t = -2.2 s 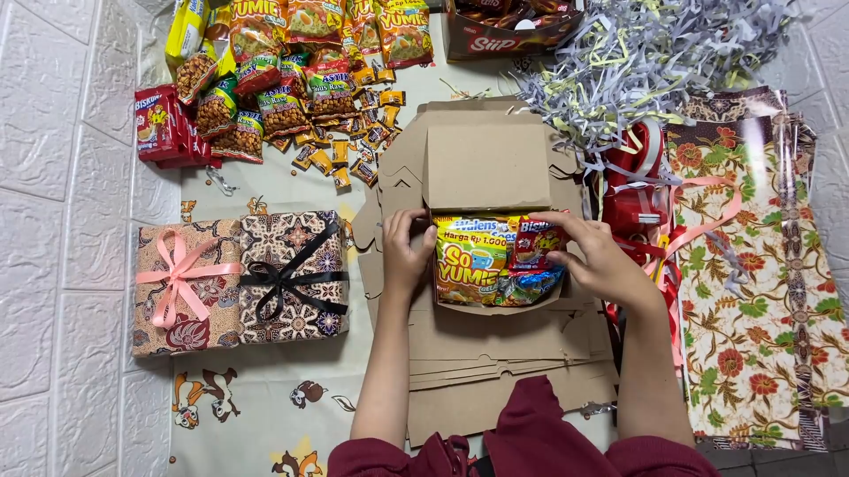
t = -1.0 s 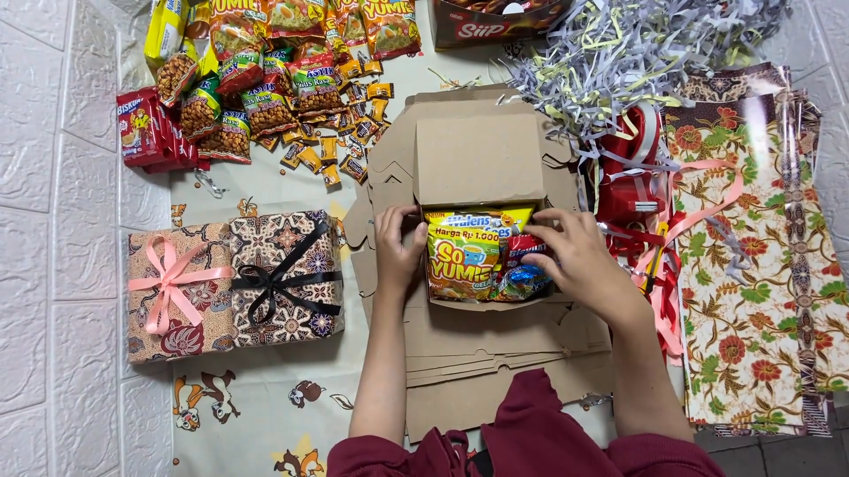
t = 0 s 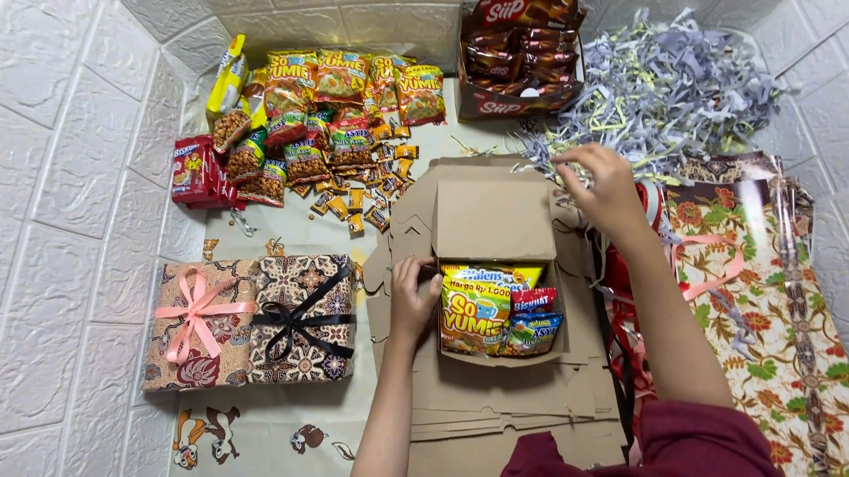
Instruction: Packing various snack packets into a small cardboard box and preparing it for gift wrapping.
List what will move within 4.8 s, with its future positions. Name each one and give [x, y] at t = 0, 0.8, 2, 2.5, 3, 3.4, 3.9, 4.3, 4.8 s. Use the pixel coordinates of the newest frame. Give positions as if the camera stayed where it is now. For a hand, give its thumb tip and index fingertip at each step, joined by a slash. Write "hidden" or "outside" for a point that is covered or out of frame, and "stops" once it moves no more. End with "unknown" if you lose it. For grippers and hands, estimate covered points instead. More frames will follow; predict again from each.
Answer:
yellow and white Walens packet: [494, 276] [494, 276] [465, 273] [497, 273] [528, 273] [521, 271] stops
brown Siip bar: hidden [525, 55] [505, 277] [480, 278] [475, 280] [467, 274] stops
left hand: [438, 277]/[435, 264] [440, 275]/[436, 263] [435, 275]/[433, 263] [435, 276]/[433, 263] [431, 277]/[430, 266] [419, 273]/[427, 266] [412, 267]/[424, 268] stops
right hand: [559, 166]/[553, 163] [504, 66]/[507, 56] [535, 273]/[528, 261] [494, 273]/[497, 266] [477, 320]/[492, 267] [472, 321]/[485, 275] [566, 355]/[587, 320] [551, 358]/[571, 317] [549, 352]/[559, 318]

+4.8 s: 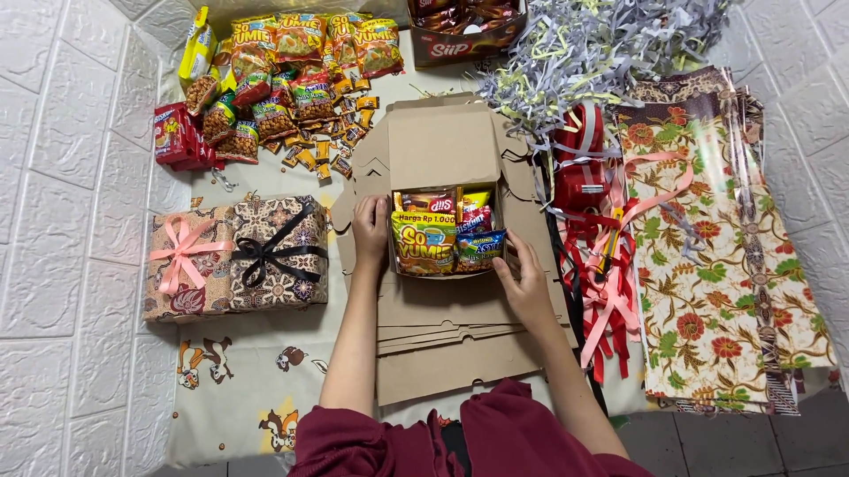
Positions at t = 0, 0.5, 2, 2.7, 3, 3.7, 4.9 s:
bunch of small orange candies: hidden hidden [349, 122] [322, 136] [343, 193] [346, 205] [336, 233]
left hand: [379, 199]/[388, 203] [372, 196]/[386, 201] [362, 192]/[379, 193] [343, 188]/[361, 184] [310, 185]/[356, 181] [345, 192]/[354, 187] [309, 194]/[317, 189]
right hand: [495, 259]/[506, 231] [505, 236]/[520, 205] [350, 137]/[346, 121] [325, 153]/[313, 146] [339, 204]/[306, 190] [330, 188]/[303, 174] [447, 152]/[432, 118]

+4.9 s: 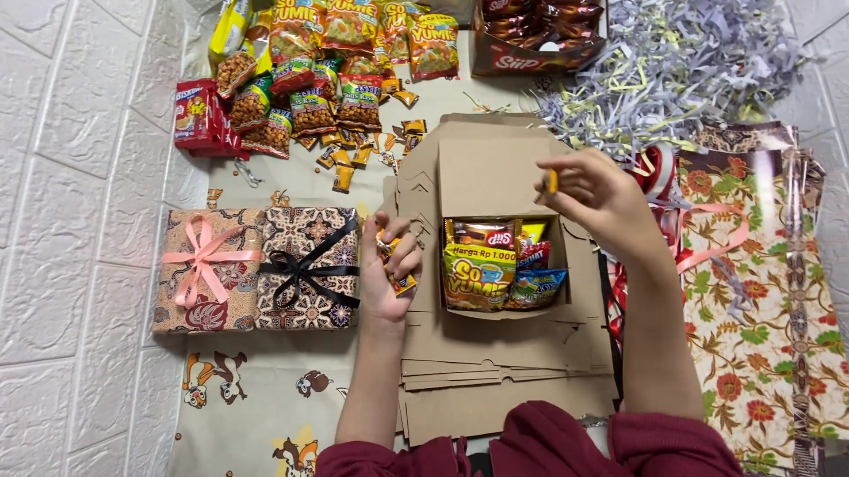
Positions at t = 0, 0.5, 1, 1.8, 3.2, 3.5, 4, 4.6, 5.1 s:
bunch of small orange candies: [395, 265] [476, 331] [455, 335] [444, 331] [477, 353] [483, 346] [488, 348] [475, 345] [470, 336]
small orange candy: [552, 182] [558, 316] [594, 317] [570, 235] hidden hidden hidden hidden hidden
small orange candy: hidden hidden hidden hidden [494, 312] [508, 303] [562, 263] [556, 251] hidden
left hand: [369, 218]/[381, 214] [470, 287]/[491, 289] [465, 307]/[464, 297] [452, 308]/[446, 297] [506, 319]/[512, 304] [513, 308]/[527, 290] [523, 310]/[535, 295] [501, 309]/[507, 302] [491, 301]/[494, 286]
right hand: [548, 202]/[539, 162] [557, 322]/[553, 300] [577, 314]/[571, 299] [573, 223]/[587, 206] [568, 255]/[587, 258] [575, 262]/[575, 259] [565, 263]/[570, 250] [559, 254]/[561, 250] [545, 266]/[552, 256]

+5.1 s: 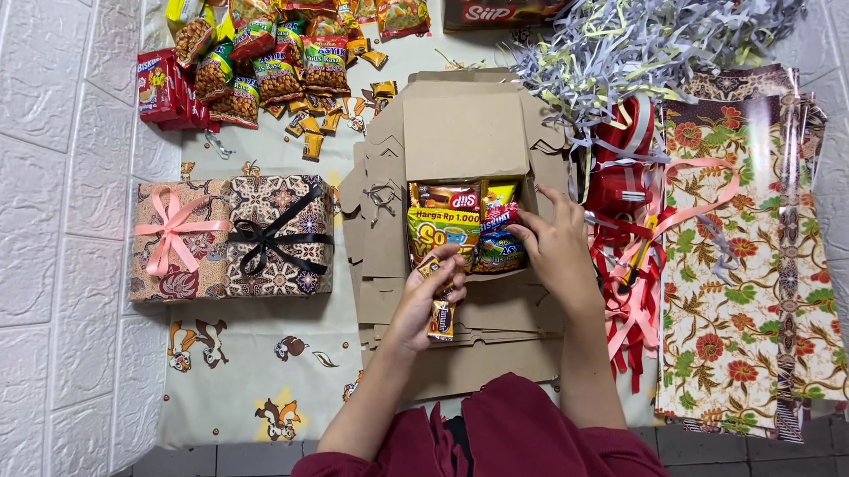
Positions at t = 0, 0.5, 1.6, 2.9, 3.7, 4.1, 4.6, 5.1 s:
bunch of small orange candies: [439, 299] [434, 255] [382, 259] [442, 263] stops
left hand: [453, 264]/[459, 249] [429, 232]/[428, 215] [376, 244]/[387, 220] [419, 249]/[394, 213] [415, 233]/[405, 198] [413, 235]/[405, 201] stops
right hand: [510, 226]/[520, 217] [460, 280]/[478, 235] [466, 276]/[461, 263] [512, 224]/[517, 202] [538, 193]/[557, 166] [445, 106]/[446, 77] [394, 108]/[394, 93] [402, 176]/[404, 193]

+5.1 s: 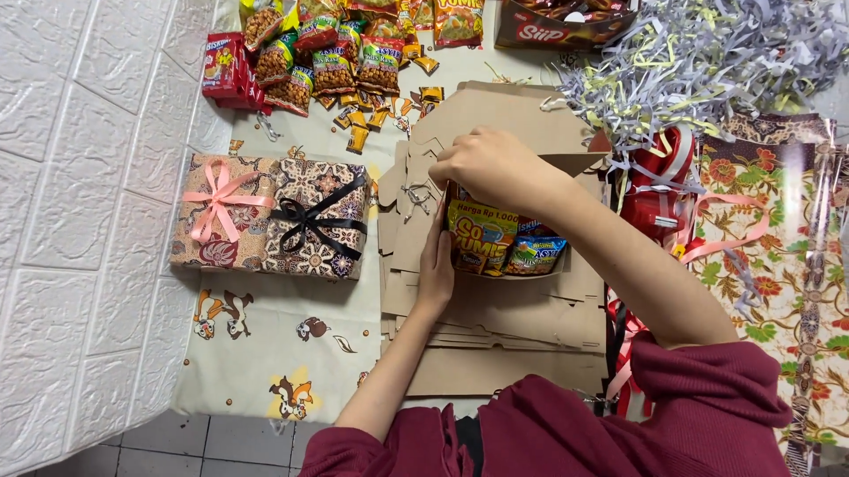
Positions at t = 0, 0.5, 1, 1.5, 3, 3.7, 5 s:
left hand: [446, 228]/[441, 198] [439, 230]/[437, 203] [447, 216]/[437, 184] [446, 201]/[445, 181] stops
right hand: [452, 172]/[451, 189] [452, 212]/[455, 218] [465, 208]/[468, 214] [461, 210]/[467, 218] [451, 233]/[452, 234] [450, 234]/[452, 235] [450, 265]/[454, 223]

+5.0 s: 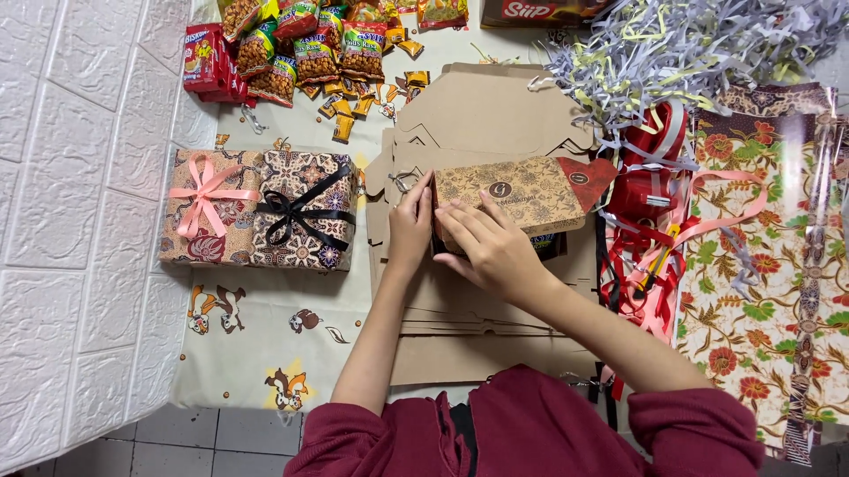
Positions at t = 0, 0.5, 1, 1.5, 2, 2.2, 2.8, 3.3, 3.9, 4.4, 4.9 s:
left hand: [427, 191]/[432, 167] [428, 191]/[432, 169] [423, 209]/[420, 176] [483, 262]/[447, 187] stops
right hand: [434, 253]/[436, 210] [432, 251]/[434, 228] [562, 223]/[546, 193] [600, 200]/[586, 188] [586, 198]/[582, 194] [583, 204]/[581, 194] [580, 221]/[587, 175] [598, 213]/[584, 200] [473, 238]/[472, 218] [469, 237]/[465, 230] [534, 231]/[526, 213]

